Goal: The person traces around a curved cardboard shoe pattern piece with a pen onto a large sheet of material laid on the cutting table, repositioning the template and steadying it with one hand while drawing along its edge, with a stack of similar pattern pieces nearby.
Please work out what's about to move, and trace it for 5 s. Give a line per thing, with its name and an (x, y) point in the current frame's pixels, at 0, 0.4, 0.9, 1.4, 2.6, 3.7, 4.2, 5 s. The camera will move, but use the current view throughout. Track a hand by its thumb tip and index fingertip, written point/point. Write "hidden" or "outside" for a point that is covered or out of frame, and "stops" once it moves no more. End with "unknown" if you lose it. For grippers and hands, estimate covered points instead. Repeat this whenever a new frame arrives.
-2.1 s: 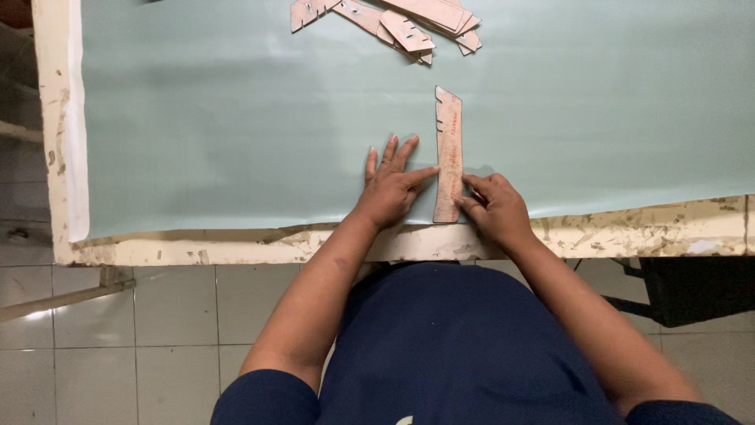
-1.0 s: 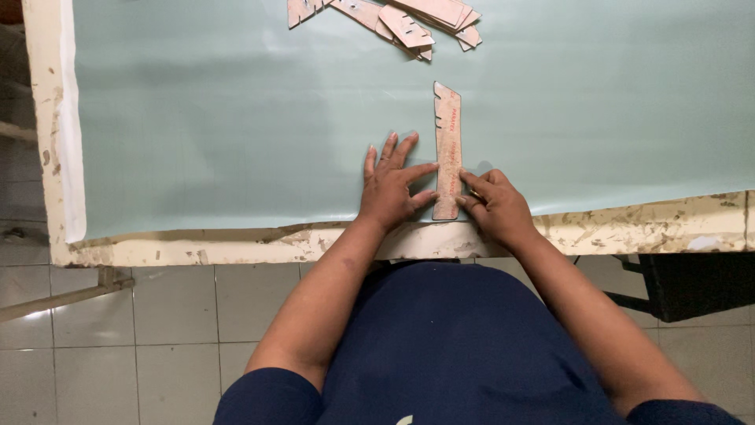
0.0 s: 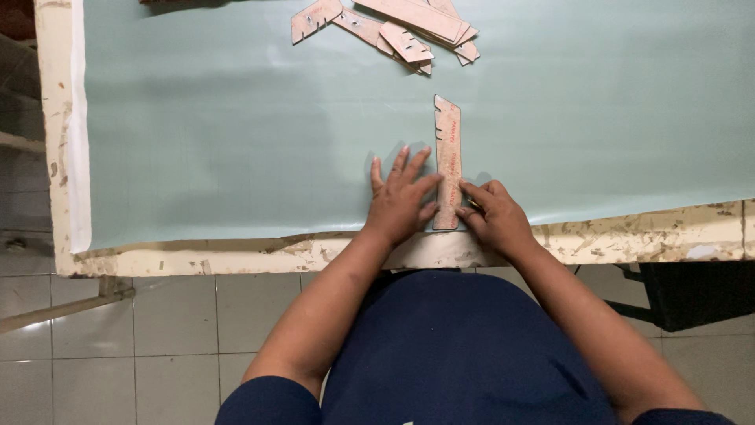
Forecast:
curved notched cardboard pattern piece: (448, 163) (442, 162) (433, 169) (423, 169) (412, 181) (436, 192) (444, 188) (440, 184)
thin yellow pen: (472, 203) (443, 148) (424, 152) (416, 143) (402, 126) (447, 251) (437, 248) (474, 208)
left hand: (436, 205)/(441, 184) (445, 206)/(440, 183) (437, 212)/(434, 204) (425, 213)/(429, 191) (414, 224)/(416, 215) (426, 223)/(434, 201) (430, 210)/(441, 200) (441, 212)/(431, 196)
right hand: (461, 211)/(461, 184) (448, 154)/(446, 150) (420, 155)/(423, 153) (413, 146)/(415, 146) (399, 128)/(401, 125) (451, 256)/(452, 250) (440, 253)/(437, 248) (471, 208)/(462, 210)

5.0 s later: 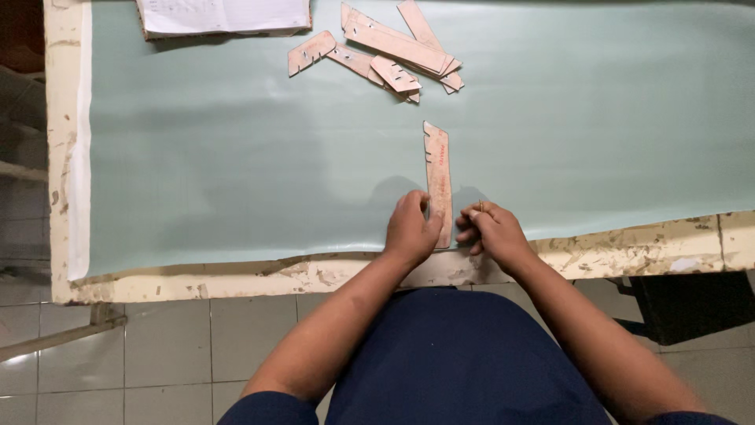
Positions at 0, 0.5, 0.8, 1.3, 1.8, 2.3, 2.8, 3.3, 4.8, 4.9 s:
curved notched cardboard pattern piece: (439, 185) (477, 197) (477, 169) (473, 178) (475, 177) stops
thin yellow pen: (475, 210) (520, 220) (509, 201) (494, 220) (499, 221) (500, 220) (500, 219) (503, 217) (470, 163) (469, 156)
left hand: (440, 216)/(428, 199) (450, 188)/(457, 182) (454, 224)/(451, 176) (462, 236)/(461, 192) (465, 235)/(463, 194) (467, 231)/(464, 191) (466, 230)/(464, 188) (469, 229)/(467, 190) (481, 213)/(481, 198) (483, 215)/(481, 208)
right hand: (473, 210)/(462, 213) (509, 204)/(494, 217) (488, 209)/(492, 200) (480, 225)/(487, 210) (485, 229)/(489, 212) (487, 227)/(490, 208) (487, 228)/(490, 208) (489, 226)/(491, 207) (470, 166)/(471, 166) (467, 157)/(470, 157)

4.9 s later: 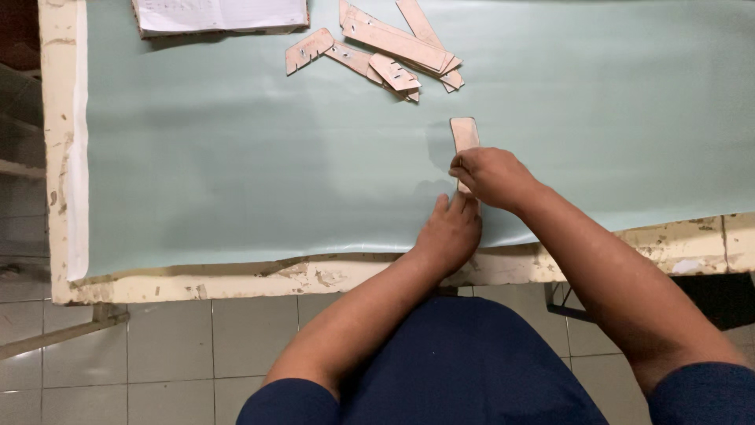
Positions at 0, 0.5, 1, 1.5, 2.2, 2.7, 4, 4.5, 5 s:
curved notched cardboard pattern piece: (465, 185) (465, 169) (466, 177) (468, 183) (473, 186) (477, 188) (472, 181) (469, 182) (546, 200)
thin yellow pen: (455, 168) (453, 110) (477, 114) (487, 227) (472, 254) (474, 240) (468, 200) (505, 195) (543, 232)
left hand: (470, 227)/(468, 219) (472, 221)/(473, 207) (468, 221)/(470, 207) (459, 219)/(467, 205) (457, 225)/(471, 193) (460, 216)/(475, 199) (451, 193)/(470, 191) (450, 203)/(463, 185) (500, 220)/(505, 210)
right hand: (453, 170)/(457, 169) (451, 114)/(452, 114) (477, 111)/(478, 110) (491, 231)/(490, 225) (476, 258)/(474, 253) (477, 243)/(477, 238) (467, 205)/(468, 200) (497, 196)/(491, 202) (537, 215)/(518, 223)

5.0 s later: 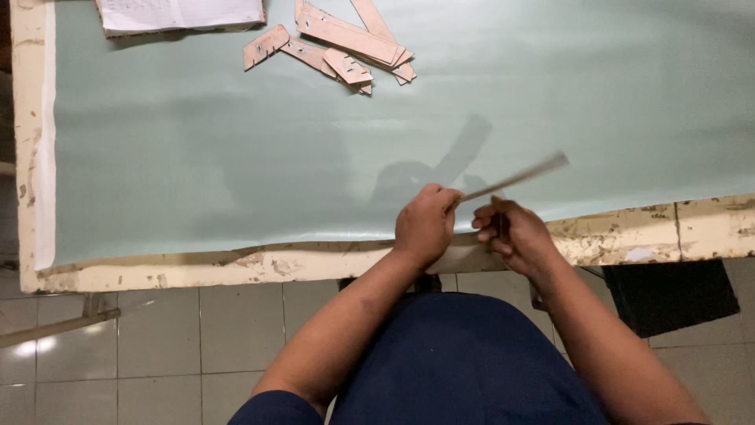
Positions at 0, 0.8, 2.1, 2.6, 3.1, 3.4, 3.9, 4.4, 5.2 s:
curved notched cardboard pattern piece: (495, 187) (454, 175) (456, 177) (455, 177) (455, 175) (453, 175) (449, 163) (426, 169) (424, 169)
thin yellow pen: (499, 220) (483, 203) (480, 220) (478, 214) hidden hidden hidden (450, 151) (449, 180)
left hand: (451, 207)/(457, 197) (420, 212)/(440, 193) (406, 245)/(413, 240) (411, 248)/(414, 241) (400, 249)/(402, 238) (374, 245)/(380, 238) (377, 235)/(378, 225) (414, 207)/(412, 162) (412, 206)/(412, 162)
right hand: (493, 203)/(476, 212) (464, 211)/(476, 198) (470, 226)/(467, 201) (466, 220)/(466, 201) (445, 208)/(472, 168) (446, 204)/(472, 170) (473, 150)/(463, 141) (435, 160)/(441, 146) (441, 209)/(436, 164)

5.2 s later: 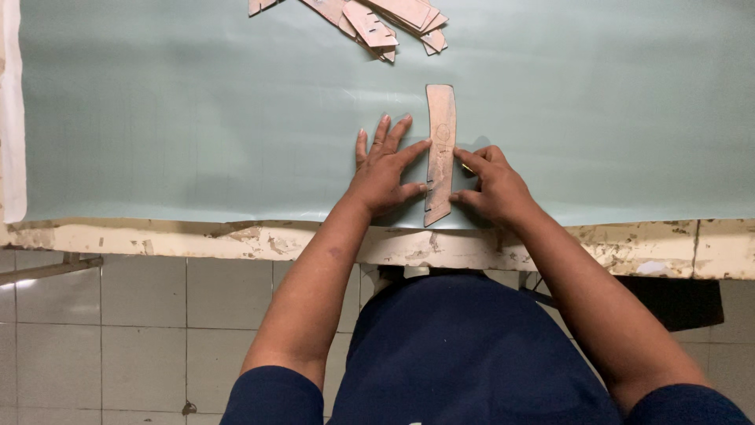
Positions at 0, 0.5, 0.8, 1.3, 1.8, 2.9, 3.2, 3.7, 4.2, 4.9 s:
curved notched cardboard pattern piece: (441, 153) (441, 154) (440, 153) (437, 151) (439, 152) (418, 137) (408, 130) (490, 194) (554, 122) (487, 151)
thin yellow pen: (467, 169) (467, 169) (466, 168) (457, 197) (452, 195) (511, 174) (515, 173) (550, 168) (591, 184) (510, 181)
left hand: (423, 193)/(429, 144) (424, 193)/(429, 143) (423, 199)/(428, 143) (420, 200)/(424, 141) (424, 202)/(427, 142) (417, 189)/(384, 147) (396, 175)/(381, 161) (447, 236)/(441, 209) (405, 221)/(416, 214) (440, 198)/(448, 179)
right hand: (453, 199)/(455, 149) (451, 199)/(454, 150) (452, 199)/(456, 151) (458, 187)/(457, 188) (449, 198)/(453, 198) (505, 181)/(491, 177) (503, 180)/(493, 177) (531, 168)/(538, 166) (602, 159)/(604, 157) (495, 201)/(507, 165)

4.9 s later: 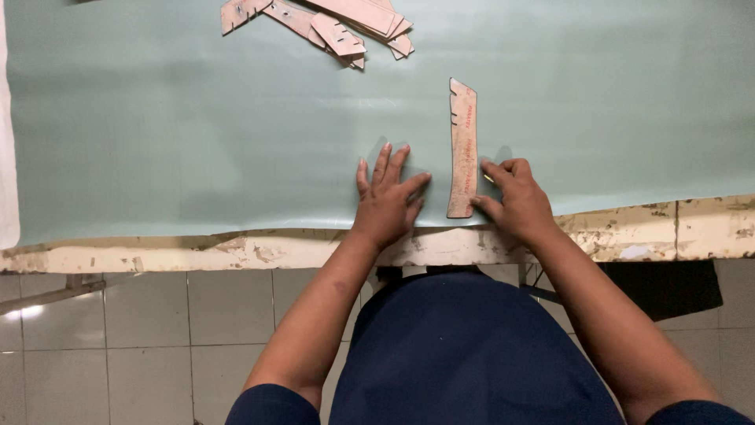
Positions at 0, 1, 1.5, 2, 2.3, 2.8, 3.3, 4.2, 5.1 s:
curved notched cardboard pattern piece: (464, 150) (451, 160) (450, 161) (454, 162) (453, 163) (452, 162) (450, 160) (448, 149) (447, 148)
thin yellow pen: (488, 178) (475, 192) (474, 195) (477, 197) (476, 197) (475, 197) (471, 189) (436, 176) (442, 115)
left hand: (420, 199)/(427, 180) (415, 195)/(438, 183) (438, 217)/(438, 185) (440, 222)/(440, 186) (441, 221)/(440, 186) (440, 219)/(440, 185) (437, 210)/(447, 195) (450, 211)/(446, 190) (449, 196)/(449, 184)
right hand: (475, 199)/(484, 163) (461, 213)/(466, 177) (460, 215)/(466, 179) (463, 218)/(468, 183) (463, 217)/(467, 182) (461, 218)/(467, 182) (463, 200)/(465, 177) (436, 176)/(436, 173) (440, 118)/(439, 117)

